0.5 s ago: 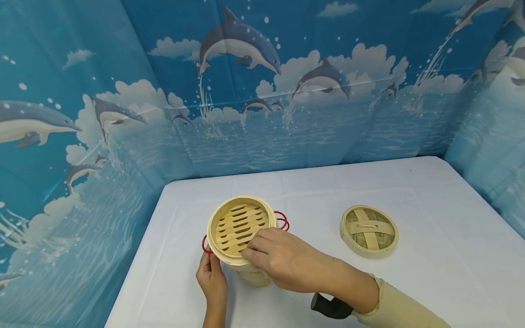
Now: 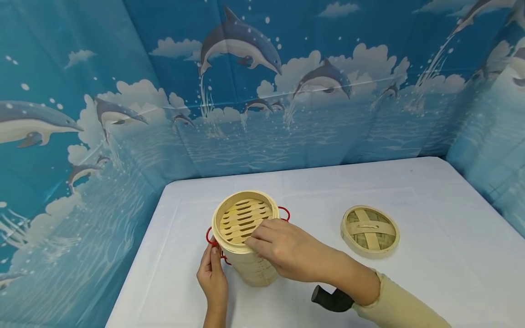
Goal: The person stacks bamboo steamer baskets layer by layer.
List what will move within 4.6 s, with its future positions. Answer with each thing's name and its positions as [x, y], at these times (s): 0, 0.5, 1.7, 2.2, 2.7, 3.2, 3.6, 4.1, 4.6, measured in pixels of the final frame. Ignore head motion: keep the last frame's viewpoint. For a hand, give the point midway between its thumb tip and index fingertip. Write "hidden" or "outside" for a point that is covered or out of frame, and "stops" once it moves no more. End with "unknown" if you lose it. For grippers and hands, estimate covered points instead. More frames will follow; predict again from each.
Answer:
right hand: [259, 248] [257, 248] [256, 251] [269, 245] [348, 217] [372, 221] [374, 225] [376, 229] [377, 228]

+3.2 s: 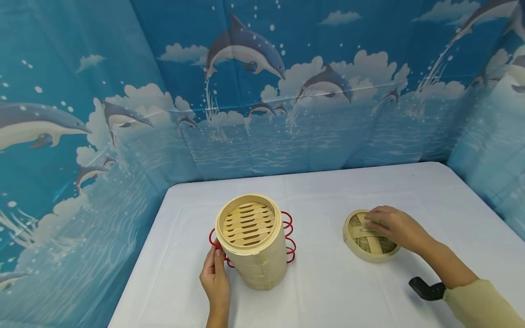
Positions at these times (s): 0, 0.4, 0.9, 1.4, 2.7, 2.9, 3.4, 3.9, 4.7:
woven bamboo steamer lid: [372, 235] [372, 235] [371, 234] [371, 234] [289, 189] [273, 196] [255, 212] [248, 214] [248, 216]
right hand: [374, 224] [376, 228] [378, 232] [379, 231] [293, 180] [278, 188] [258, 206] [251, 209] [250, 209]

